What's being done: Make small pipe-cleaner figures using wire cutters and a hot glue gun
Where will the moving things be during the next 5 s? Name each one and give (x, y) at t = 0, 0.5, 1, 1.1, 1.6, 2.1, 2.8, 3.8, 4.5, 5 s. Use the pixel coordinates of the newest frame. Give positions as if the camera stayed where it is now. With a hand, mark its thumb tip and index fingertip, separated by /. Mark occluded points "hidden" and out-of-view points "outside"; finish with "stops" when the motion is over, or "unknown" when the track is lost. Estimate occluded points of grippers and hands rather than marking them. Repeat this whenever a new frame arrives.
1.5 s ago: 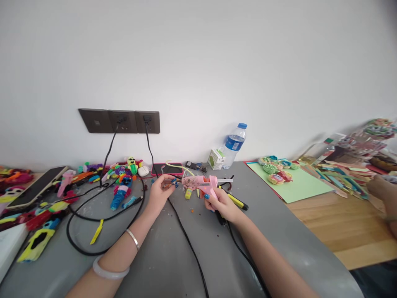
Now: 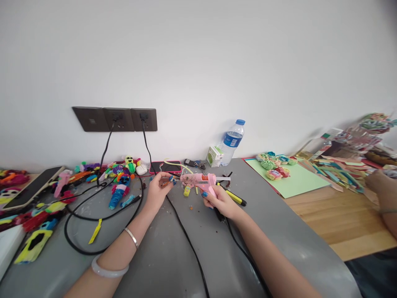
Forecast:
pink hot glue gun: (205, 181) (205, 182) (206, 181) (206, 181) (206, 180) (211, 177) (208, 179) (207, 181) (212, 176) (208, 178)
right hand: (203, 192)/(211, 206) (202, 193)/(210, 205) (203, 192)/(212, 206) (203, 192)/(213, 207) (203, 192)/(212, 206) (207, 188)/(203, 196) (205, 190)/(212, 204) (204, 192)/(213, 204) (211, 186)/(215, 201) (207, 189)/(213, 205)

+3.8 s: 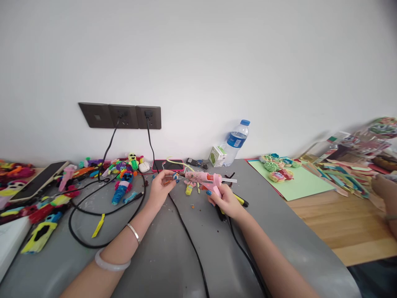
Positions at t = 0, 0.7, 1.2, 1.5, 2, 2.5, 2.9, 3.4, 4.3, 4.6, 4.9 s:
pink hot glue gun: (210, 180) (216, 175) (212, 177) (210, 179) (211, 178) (214, 177) (263, 162) (266, 192) (267, 196) stops
pink and yellow pipe-cleaner figure head and torso: (189, 189) (189, 189) (189, 189) (189, 189) (189, 189) (189, 189) (189, 189) (189, 189) (188, 190) (189, 191) (190, 219)
right hand: (206, 191)/(215, 203) (214, 186)/(217, 200) (210, 188)/(215, 204) (207, 189)/(214, 205) (207, 189)/(215, 204) (211, 186)/(219, 200) (263, 169)/(246, 175) (266, 188)/(263, 199) (191, 197)/(186, 192) (194, 198)/(192, 198) (195, 217)/(191, 209)

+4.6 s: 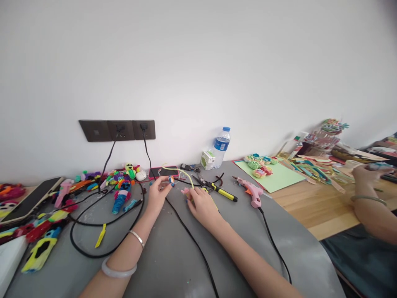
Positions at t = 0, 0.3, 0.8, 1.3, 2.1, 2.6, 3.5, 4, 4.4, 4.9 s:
pink and yellow pipe-cleaner figure head and torso: (185, 193) (189, 215) (183, 161) (187, 161) (184, 165) (183, 164) (181, 171) stops
right hand: (191, 199)/(189, 200) (193, 213)/(189, 207) (181, 165)/(184, 162) (187, 159)/(184, 159) (185, 165)/(185, 162) (186, 163)/(184, 163) (182, 171)/(181, 169) (183, 172)/(182, 169) (182, 173)/(180, 169) (183, 175)/(186, 173)

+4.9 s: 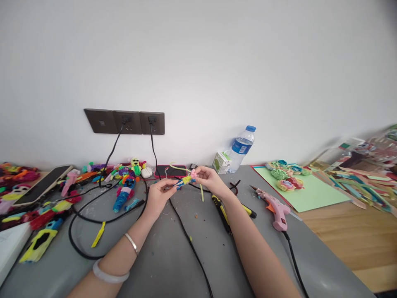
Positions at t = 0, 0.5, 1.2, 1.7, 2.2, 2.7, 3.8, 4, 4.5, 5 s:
left hand: (177, 187)/(178, 183) (177, 187)/(178, 183) (178, 188)/(178, 184) (179, 184)/(178, 182) (175, 181)/(174, 176) (178, 186)/(177, 182) stops
right hand: (191, 179)/(195, 177) (191, 178)/(194, 177) (190, 179)/(194, 178) (192, 174)/(191, 174) stops

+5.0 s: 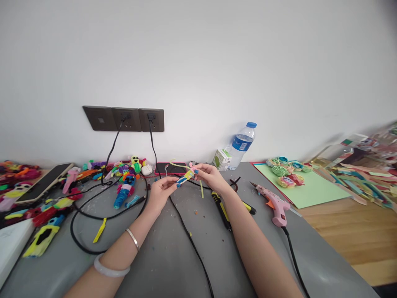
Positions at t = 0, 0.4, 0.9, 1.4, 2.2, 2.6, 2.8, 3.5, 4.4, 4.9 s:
blue and yellow pipe-cleaner figure legs: (182, 180) (181, 180) (180, 178) (179, 180) (181, 183) (181, 183) (181, 183) (182, 182) (169, 173) (173, 175)
pink and yellow pipe-cleaner figure head and torso: (191, 171) (191, 171) (189, 170) (189, 172) (191, 175) (191, 176) (191, 175) (190, 172) (165, 161) (172, 162)
left hand: (179, 184)/(179, 180) (179, 184)/(179, 180) (178, 181)/(177, 178) (180, 183)/(178, 180) (182, 186)/(180, 183) (183, 187)/(180, 183) (183, 187)/(181, 183) (182, 183)/(181, 182) (171, 175)/(171, 171) (174, 176)/(174, 173)
right hand: (194, 170)/(192, 171) (194, 171)/(192, 170) (194, 169)/(192, 169) (193, 171)/(190, 169) (195, 174)/(194, 174) (195, 174)/(194, 175) (195, 174)/(194, 175) (195, 171)/(192, 171) (225, 156)/(224, 156) (192, 168)/(185, 170)

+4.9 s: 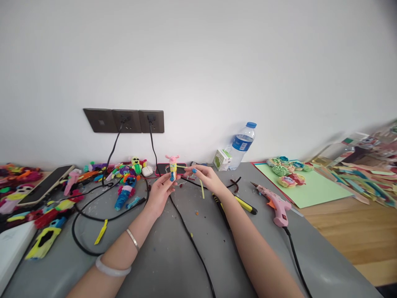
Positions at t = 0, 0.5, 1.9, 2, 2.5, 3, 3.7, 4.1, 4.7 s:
blue and yellow pipe-cleaner figure legs: (173, 175) (178, 179) (173, 176) (175, 178) (186, 194) (179, 200) stops
pink and yellow pipe-cleaner figure head and torso: (172, 163) (180, 167) (171, 165) (173, 166) (197, 191) (190, 194) stops
small light-blue pipe-cleaner piece: (133, 203) (133, 203) (133, 203) (133, 203) (133, 203) (133, 203) (138, 197) (146, 189) (164, 181)
left hand: (175, 177)/(175, 174) (179, 181)/(180, 178) (174, 177)/(174, 175) (177, 180)/(178, 178) (181, 194)/(188, 192) (174, 194)/(176, 197) (132, 200)/(137, 196) (144, 190)/(145, 190) (164, 181)/(163, 181)
right hand: (192, 168)/(185, 170) (186, 176)/(187, 178) (220, 159)/(221, 155) (219, 158)/(217, 159) (221, 156)/(219, 156) (223, 156)/(219, 157) (221, 156)/(217, 157) (220, 156)/(217, 157) (212, 157)/(208, 159)

